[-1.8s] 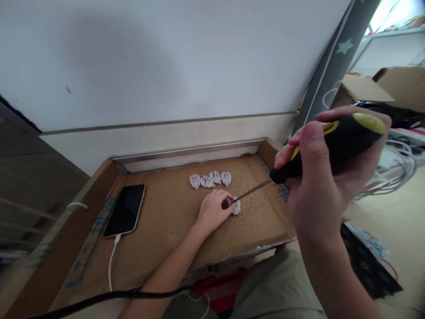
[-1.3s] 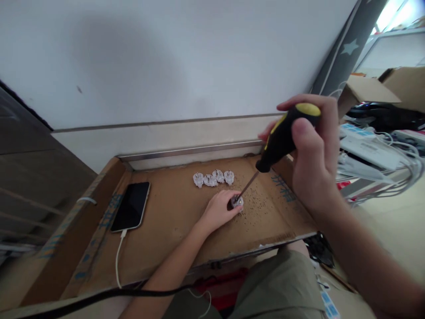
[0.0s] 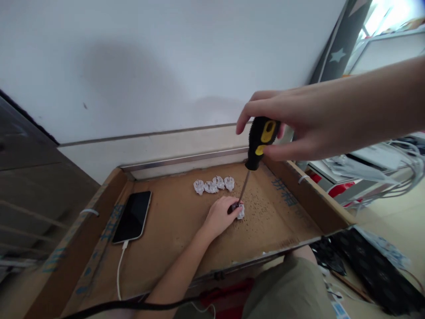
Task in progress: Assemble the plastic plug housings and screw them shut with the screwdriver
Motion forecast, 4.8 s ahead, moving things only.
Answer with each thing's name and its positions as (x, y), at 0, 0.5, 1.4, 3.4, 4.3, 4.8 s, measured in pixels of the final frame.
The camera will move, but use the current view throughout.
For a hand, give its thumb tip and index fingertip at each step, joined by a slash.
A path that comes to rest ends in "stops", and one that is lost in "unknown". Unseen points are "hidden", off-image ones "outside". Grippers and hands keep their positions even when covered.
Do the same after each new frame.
black and yellow screwdriver: (255, 154) (251, 157) hidden (256, 154) (247, 158) (258, 157)
right hand: (260, 156)/(243, 135) (248, 137)/(249, 122) unknown

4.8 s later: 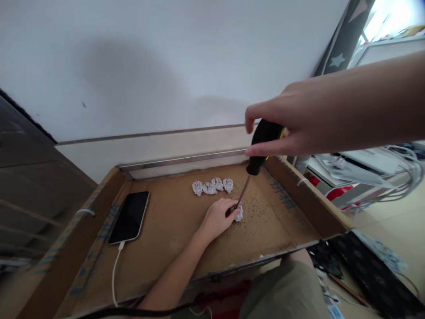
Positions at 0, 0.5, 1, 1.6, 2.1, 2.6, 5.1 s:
black and yellow screwdriver: (257, 160) (268, 159) (244, 160) (242, 160) (250, 164) hidden hidden
left hand: (239, 210)/(242, 205) (239, 210)/(241, 204) (239, 210)/(242, 206) (240, 213)/(242, 206) (240, 213)/(241, 205) (240, 213)/(242, 206) (240, 221)/(241, 204)

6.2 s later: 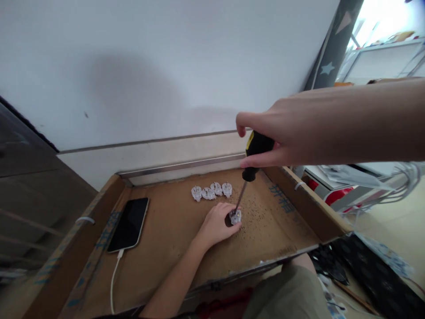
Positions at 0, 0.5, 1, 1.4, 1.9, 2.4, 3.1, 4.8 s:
left hand: (239, 223)/(240, 210) (237, 214)/(240, 210) (236, 215)/(239, 207) (237, 214)/(239, 207) (237, 216)/(239, 208) (238, 213)/(240, 209) (238, 211)/(240, 207) unknown
right hand: (248, 162)/(247, 137) (256, 166)/(241, 146) (246, 162)/(236, 136) (247, 164)/(244, 144) (246, 170)/(251, 145) (218, 158)/(227, 158) (235, 169)/(235, 153) (251, 163)/(248, 150)

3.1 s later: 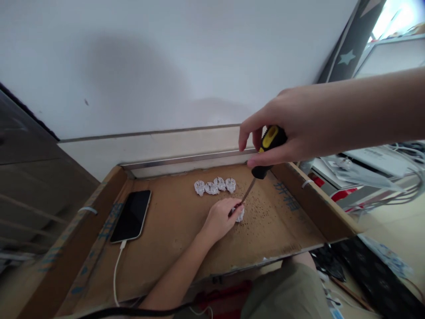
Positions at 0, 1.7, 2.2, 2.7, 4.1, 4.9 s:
black and yellow screwdriver: (262, 167) (269, 162) (273, 160) (274, 162) (255, 156) (249, 162)
right hand: (246, 162)/(244, 145) (262, 157)/(259, 143) (267, 156)/(262, 144) (265, 157)/(260, 142) (246, 153)/(244, 127) (240, 156)/(246, 132)

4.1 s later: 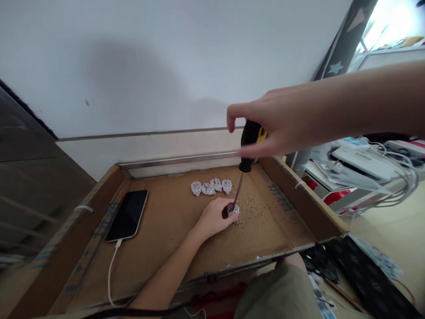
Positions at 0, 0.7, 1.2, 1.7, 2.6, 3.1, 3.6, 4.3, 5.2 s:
black and yellow screwdriver: (247, 159) (241, 165) (246, 155) (371, 205) (263, 221) (268, 219) (273, 220) stops
white plastic plug housing: (234, 211) (233, 213) (234, 209) (237, 215) (239, 193) (239, 193) (260, 191) stops
white plastic plug housing: (208, 189) (208, 189) (208, 189) (208, 189) (208, 189) (206, 189) (225, 189) hidden (223, 188)
white plastic plug housing: (227, 186) (227, 186) (227, 186) (227, 186) (227, 186) (230, 184) (251, 189) (251, 185) (251, 185)
left hand: (236, 217)/(237, 205) (235, 219)/(238, 204) (233, 213)/(237, 203) (238, 212)/(239, 202) (199, 190)/(201, 186) (238, 184)/(228, 174) (252, 187)/(248, 176) (227, 185)/(232, 171) (222, 180)/(218, 162)
right hand: (238, 157)/(237, 132) (232, 159)/(239, 137) (243, 151)/(243, 141) (399, 195)/(396, 182) (261, 231)/(262, 225) (267, 234)/(266, 220) (270, 236)/(270, 222) stops

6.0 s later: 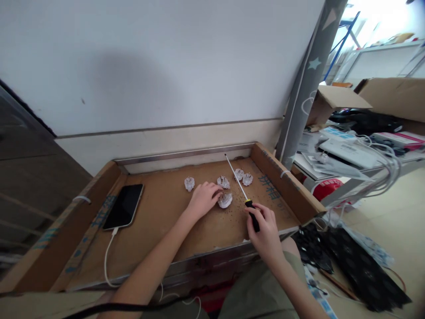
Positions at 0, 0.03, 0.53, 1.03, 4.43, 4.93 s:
white plastic plug housing: (189, 183) (189, 183) (189, 183) (189, 183) (223, 201) (223, 199)
white plastic plug housing: (225, 200) (225, 200) (217, 192) (226, 178) stops
left hand: (220, 193)/(224, 191) (220, 191)/(223, 189) (217, 192)/(221, 188) (216, 175)/(219, 166) (225, 205)/(227, 196) (225, 204)/(228, 196)

